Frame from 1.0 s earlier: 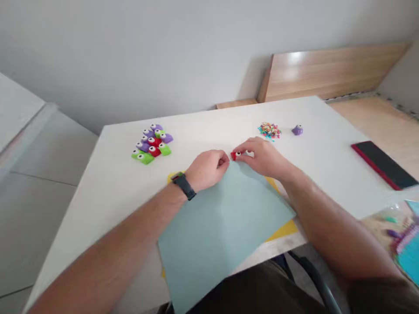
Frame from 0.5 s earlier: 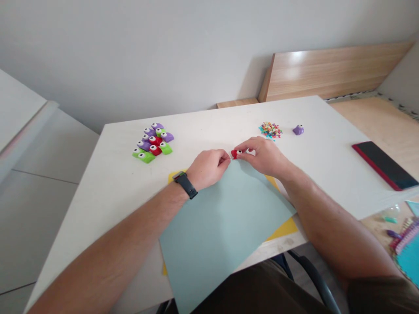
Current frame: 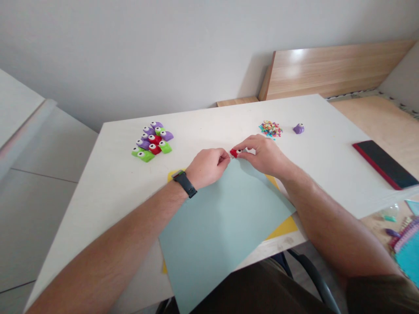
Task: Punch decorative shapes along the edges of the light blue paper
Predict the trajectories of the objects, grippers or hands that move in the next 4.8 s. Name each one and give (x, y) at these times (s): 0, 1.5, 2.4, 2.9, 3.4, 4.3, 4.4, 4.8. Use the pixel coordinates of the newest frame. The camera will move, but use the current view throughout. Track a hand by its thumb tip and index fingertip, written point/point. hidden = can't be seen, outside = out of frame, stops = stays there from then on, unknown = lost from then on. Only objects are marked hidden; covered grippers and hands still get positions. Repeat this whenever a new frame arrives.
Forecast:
light blue paper sheet: (220, 221) (219, 221) (215, 220) (212, 220) stops

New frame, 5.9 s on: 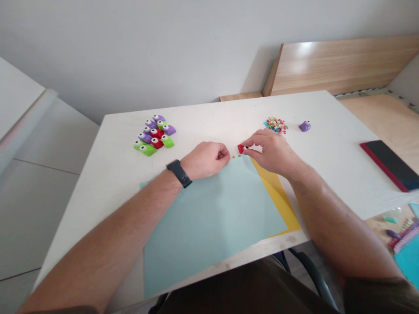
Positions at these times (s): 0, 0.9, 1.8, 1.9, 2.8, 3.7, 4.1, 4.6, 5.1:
right hand: (246, 150)/(241, 148) (245, 150)/(241, 148) (245, 147)/(243, 148) (245, 147)/(243, 148) (246, 145)/(244, 145) (246, 147)/(244, 146) (249, 144)/(248, 144) stops

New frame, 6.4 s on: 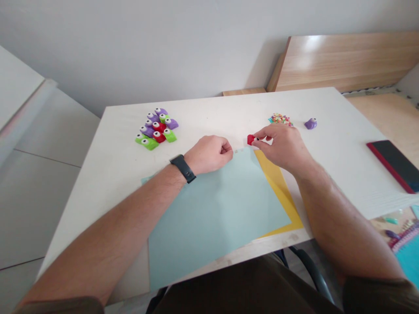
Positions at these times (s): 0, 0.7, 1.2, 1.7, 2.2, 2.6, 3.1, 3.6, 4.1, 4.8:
right hand: (255, 141)/(253, 140) (254, 142)/(253, 141) (255, 140)/(254, 140) (255, 141)/(253, 140) (255, 140)/(254, 140) (254, 142)/(253, 143) (253, 145)/(250, 146) (253, 145)/(251, 145) (254, 144)/(251, 145) (251, 148)/(248, 148)

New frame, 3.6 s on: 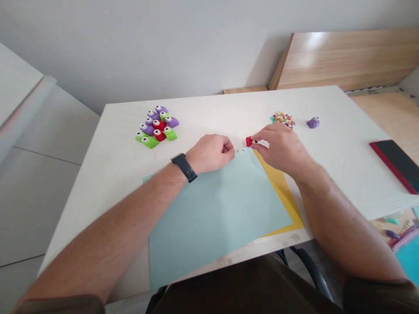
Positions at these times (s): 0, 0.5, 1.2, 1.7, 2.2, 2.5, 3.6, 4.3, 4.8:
red craft punch: (250, 141) (250, 141) (248, 145) (248, 148) stops
right hand: (255, 144)/(252, 144) (255, 143)/(252, 144) (253, 147)/(249, 147) (253, 149)/(248, 149) (253, 150)/(248, 147) (254, 151)/(248, 148) (255, 151)/(248, 148) (256, 150)/(249, 149) (257, 151)/(250, 154)

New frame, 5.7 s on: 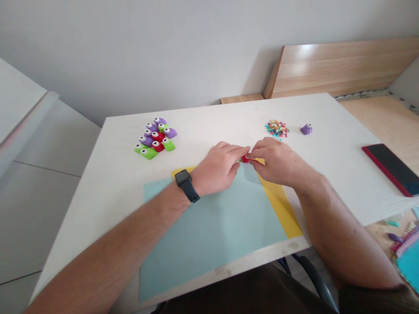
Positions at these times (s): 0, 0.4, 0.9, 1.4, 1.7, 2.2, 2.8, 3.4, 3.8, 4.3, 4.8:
left hand: (238, 163)/(254, 153) (237, 165)/(252, 161) (234, 168)/(252, 160) (235, 168)/(253, 161) (235, 165)/(246, 150) (236, 166)/(242, 152) (236, 164)/(241, 152) (237, 161)/(239, 160) stops
right hand: (254, 160)/(247, 163) (252, 161)/(250, 167) (252, 160)/(251, 167) (252, 160)/(250, 167) (250, 159)/(248, 158) (248, 157)/(244, 154) (249, 156)/(244, 153) (247, 155)/(245, 154) (247, 155)/(245, 154) (246, 155)/(246, 154) (250, 156)/(244, 154)

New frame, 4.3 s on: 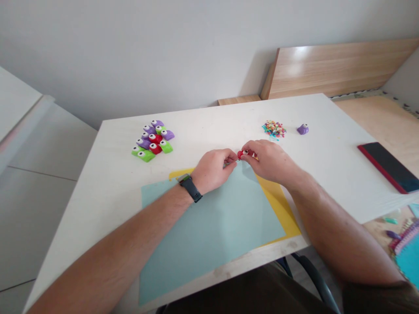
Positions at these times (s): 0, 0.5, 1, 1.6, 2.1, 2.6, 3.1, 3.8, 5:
red craft punch: (242, 154) (240, 154) (241, 152) (252, 150) (255, 155) stops
left hand: (236, 164)/(238, 162) (237, 163)/(238, 161) (238, 162)/(237, 163) (235, 164)/(237, 164) (233, 164)/(236, 166) (234, 164)/(236, 167) (235, 165)/(237, 167) (235, 165)/(237, 167) (243, 159)/(244, 161)
right hand: (244, 155)/(244, 155) (247, 157)/(242, 155) (244, 154)/(244, 153) (256, 150)/(255, 149) (253, 150)/(250, 151) (246, 158)/(248, 163) (248, 155)/(251, 162) (248, 153)/(250, 160) (247, 156)/(244, 158)

